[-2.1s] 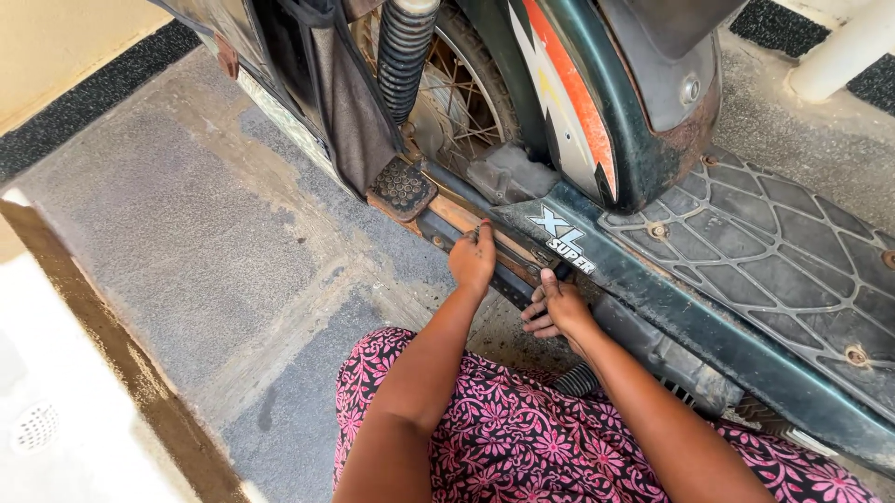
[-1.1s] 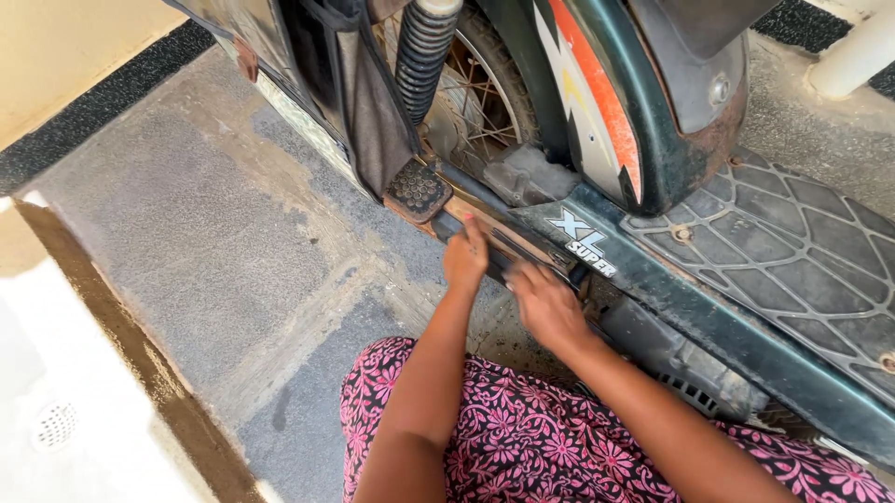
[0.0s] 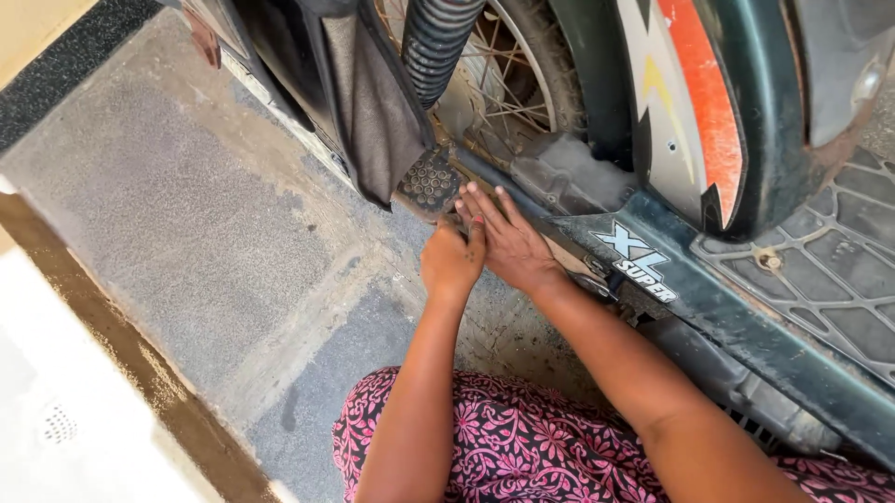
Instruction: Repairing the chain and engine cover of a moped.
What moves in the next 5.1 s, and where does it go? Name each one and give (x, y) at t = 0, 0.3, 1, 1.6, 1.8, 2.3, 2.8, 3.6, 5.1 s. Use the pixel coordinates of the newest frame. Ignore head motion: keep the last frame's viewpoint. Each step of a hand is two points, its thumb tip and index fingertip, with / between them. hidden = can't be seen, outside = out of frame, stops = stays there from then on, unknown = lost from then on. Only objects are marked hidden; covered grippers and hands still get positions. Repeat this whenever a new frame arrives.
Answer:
small metal spanner: (456, 224) (490, 238) (567, 269) (584, 266) (584, 269) (594, 268) (590, 268) (594, 284) (588, 279)
left hand: (478, 217)/(458, 224) (493, 225)/(469, 245) (553, 279)/(530, 257) (569, 269)/(556, 259) (573, 272)/(556, 265) (564, 271)/(566, 257) (604, 275)/(578, 259) (579, 256)/(555, 259) (589, 266)/(558, 262)
right hand: (480, 238)/(462, 200) (508, 271)/(491, 230) (588, 291)/(585, 292) (604, 277)/(595, 288) (605, 279)/(593, 289) (608, 283)/(598, 294) (614, 286)/(612, 283) (618, 310)/(627, 307) (616, 318)/(619, 289)

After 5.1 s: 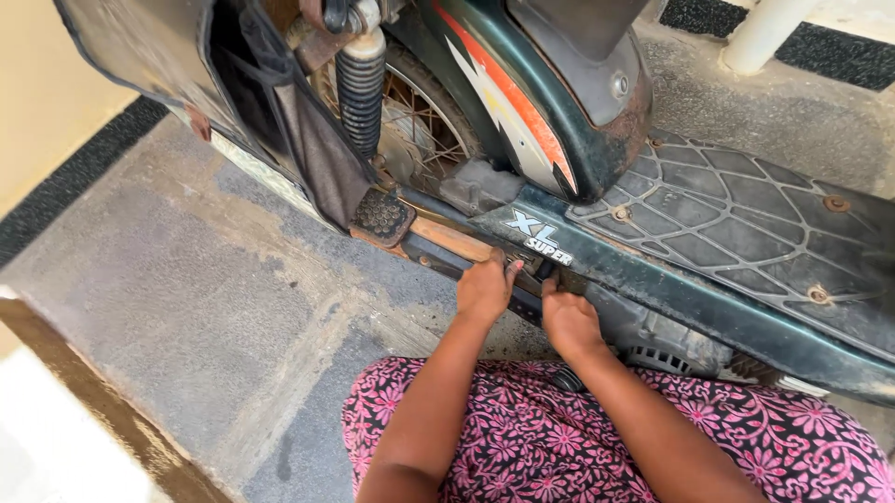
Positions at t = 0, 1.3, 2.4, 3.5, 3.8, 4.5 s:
small metal spanner: (526, 277) (526, 275) (530, 280) (531, 278) (532, 278) (472, 258)
left hand: (521, 263)/(499, 267) (516, 252)/(512, 281) (521, 260)/(514, 279) (519, 253)/(519, 278) (517, 251)/(515, 280) (472, 264)/(464, 262)
right hand: (557, 306)/(555, 282) (557, 299)/(555, 284) (560, 299)/(555, 275) (546, 296)/(561, 287) (555, 310)/(561, 306) (483, 283)/(480, 283)

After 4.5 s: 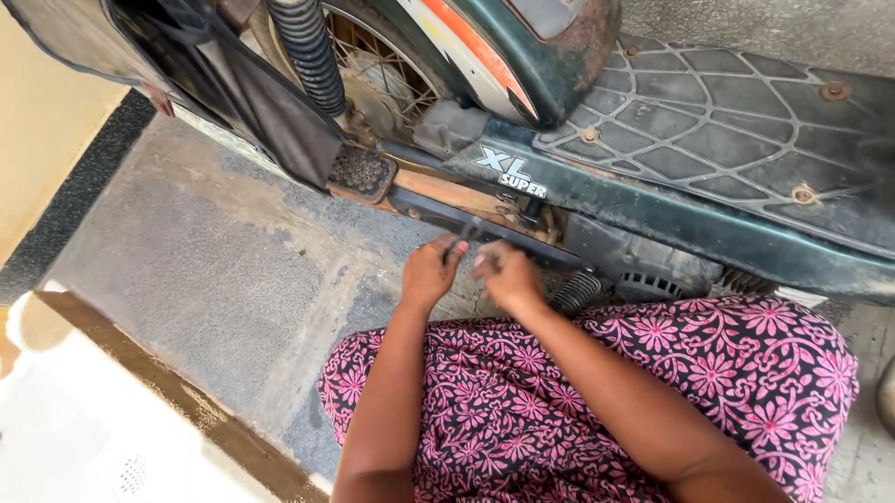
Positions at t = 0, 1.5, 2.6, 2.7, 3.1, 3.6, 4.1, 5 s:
small metal spanner: (463, 238) (481, 225) (476, 215) (476, 214) (478, 215) (480, 214) (478, 216) (433, 205)
left hand: (462, 244)/(456, 242) (467, 218)/(445, 205) (462, 192)/(436, 188) (462, 190)/(434, 185) (461, 189)/(443, 195) (462, 192)/(443, 195) (460, 194)/(442, 197) (448, 199)/(434, 211)
right hand: (477, 262)/(475, 261) (510, 236)/(516, 228) (507, 231)/(511, 227) (507, 232)/(512, 229) (509, 233)/(512, 233) (508, 236)/(510, 237) (505, 235)/(507, 238) (493, 248)/(494, 234)

